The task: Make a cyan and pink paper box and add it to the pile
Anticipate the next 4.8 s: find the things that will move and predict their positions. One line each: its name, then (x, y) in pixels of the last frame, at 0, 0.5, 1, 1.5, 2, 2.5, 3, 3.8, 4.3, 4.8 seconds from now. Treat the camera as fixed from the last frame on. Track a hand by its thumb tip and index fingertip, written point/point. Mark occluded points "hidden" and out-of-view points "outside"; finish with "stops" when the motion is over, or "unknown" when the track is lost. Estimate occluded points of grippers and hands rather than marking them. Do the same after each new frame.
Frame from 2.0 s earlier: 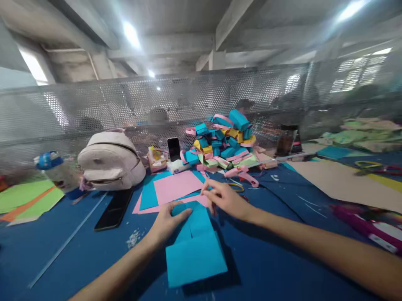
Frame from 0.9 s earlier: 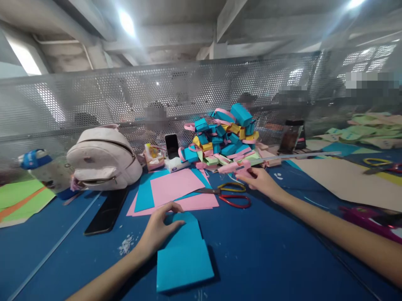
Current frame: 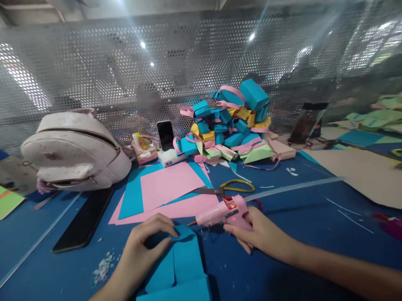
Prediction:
cyan folded paper box: (178, 270) (176, 278) (176, 278) (176, 276) (174, 274) (173, 272) (172, 270) (173, 270) (170, 271) (166, 297)
pink hot glue gun: (226, 212) (227, 215) (228, 214) (228, 213) (229, 213) (229, 213) (229, 213) (230, 211) (228, 212) (237, 177)
left hand: (173, 235)/(177, 239) (176, 238)/(179, 242) (175, 238)/(179, 242) (173, 234)/(178, 240) (169, 232)/(175, 237) (167, 231)/(172, 236) (163, 227)/(168, 232) (164, 229)/(168, 232) (162, 225)/(163, 227) (157, 234)/(160, 233)
right hand: (222, 225)/(238, 239) (222, 227)/(237, 241) (223, 226)/(236, 240) (223, 225)/(233, 238) (223, 226)/(239, 243) (224, 225)/(240, 242) (223, 225)/(240, 242) (223, 224)/(232, 235) (221, 225)/(234, 239) (236, 179)/(245, 192)

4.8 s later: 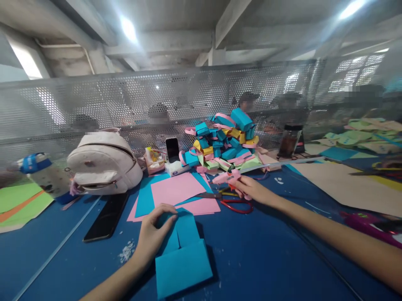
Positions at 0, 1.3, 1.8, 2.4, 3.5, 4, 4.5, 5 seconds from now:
cyan folded paper box: (182, 253) (187, 258) (193, 252) (193, 256) (196, 258) (196, 258) (197, 261) (198, 262)
pink hot glue gun: (230, 178) (241, 176) stops
left hand: (175, 214)/(177, 215) (180, 219)/(178, 214) (184, 223)/(185, 222) (184, 218)/(186, 217) (188, 223)/(186, 228) (188, 225)/(187, 231) (192, 224)/(190, 228) (193, 224)/(189, 231)
right hand: (229, 180)/(237, 191) (193, 226)/(193, 220) (198, 225)/(199, 223) (199, 222)/(199, 216) (198, 226)/(200, 224) stops

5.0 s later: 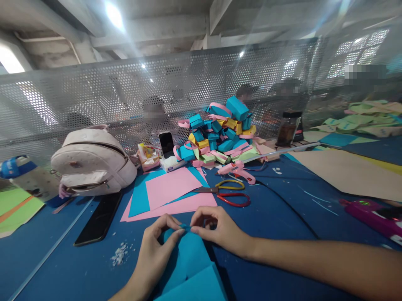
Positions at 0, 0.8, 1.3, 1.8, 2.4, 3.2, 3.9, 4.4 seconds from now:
left hand: (184, 226)/(180, 233) (186, 234)/(183, 242) (186, 231)/(183, 240) (182, 228)/(179, 234) (179, 226)/(177, 233) stops
right hand: (190, 229)/(192, 228) (188, 233)/(191, 233) (188, 232)/(191, 232) (191, 224)/(188, 213) (191, 215)/(192, 217) (192, 218)/(190, 219) (190, 218)/(192, 220) (190, 215)/(199, 219)

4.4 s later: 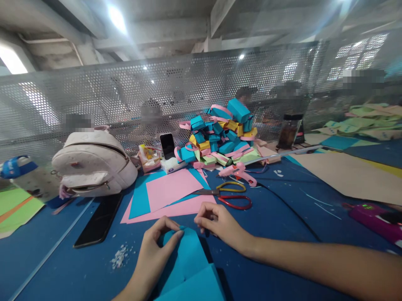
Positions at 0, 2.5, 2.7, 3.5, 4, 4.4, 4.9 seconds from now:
right hand: (192, 217)/(200, 222) (196, 209)/(203, 218) (192, 211)/(198, 217) (191, 224)/(197, 224) (193, 220)/(195, 225) (193, 214)/(193, 224) (192, 218)/(199, 222)

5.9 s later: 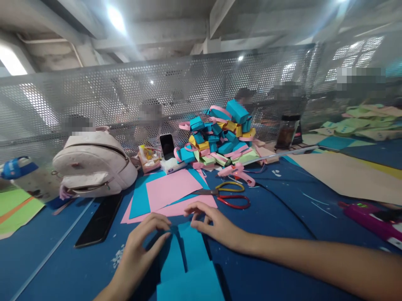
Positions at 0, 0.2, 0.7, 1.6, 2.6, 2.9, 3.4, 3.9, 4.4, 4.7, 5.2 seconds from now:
cyan folded paper box: (188, 265) (189, 266) (189, 240) (160, 228) (177, 224) stops
pink hot glue gun: (236, 172) (236, 172) (236, 172) (234, 171) (224, 215) (223, 217) (223, 217) (224, 218) (224, 218) (225, 217) (227, 214)
left hand: (168, 231)/(168, 234) (168, 229)/(170, 226) (174, 232)/(183, 240) (144, 236)/(164, 225) (161, 241)/(181, 228) (163, 241)/(183, 228) (162, 241)/(182, 227) (163, 242)/(182, 228) (162, 241)/(181, 227) (161, 241)/(181, 226) (160, 240)/(178, 225)
right hand: (189, 224)/(185, 214) (188, 239)/(190, 226) (202, 211)/(199, 201) (236, 178)/(238, 179) (227, 237)/(227, 235) (226, 240)/(229, 234) (227, 239)/(227, 233) (226, 240)/(223, 228) (227, 240)/(222, 229) (229, 240)/(224, 229) (229, 236)/(223, 226)

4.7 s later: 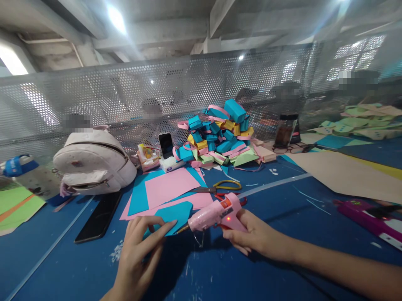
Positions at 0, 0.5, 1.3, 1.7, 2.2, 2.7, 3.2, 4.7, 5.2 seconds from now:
pink hot glue gun: (220, 212) (221, 210) (224, 208) (224, 205) (222, 209) (220, 214) (220, 214) (224, 206) (225, 205)
left hand: (157, 235)/(176, 221) (156, 233)/(174, 219) (153, 232)/(169, 217) (153, 232)/(169, 217) (155, 234)/(173, 221) (157, 234)/(176, 222) (158, 236)/(177, 221) (151, 230)/(167, 216) (154, 229)/(170, 215)
right hand: (221, 233)/(218, 224) (222, 229)/(218, 221) (223, 226)/(228, 222) (224, 222)/(230, 223) (222, 228)/(220, 222) (219, 232)/(219, 227) (220, 232)/(217, 225) (223, 224)/(222, 220) (223, 223)/(222, 219)

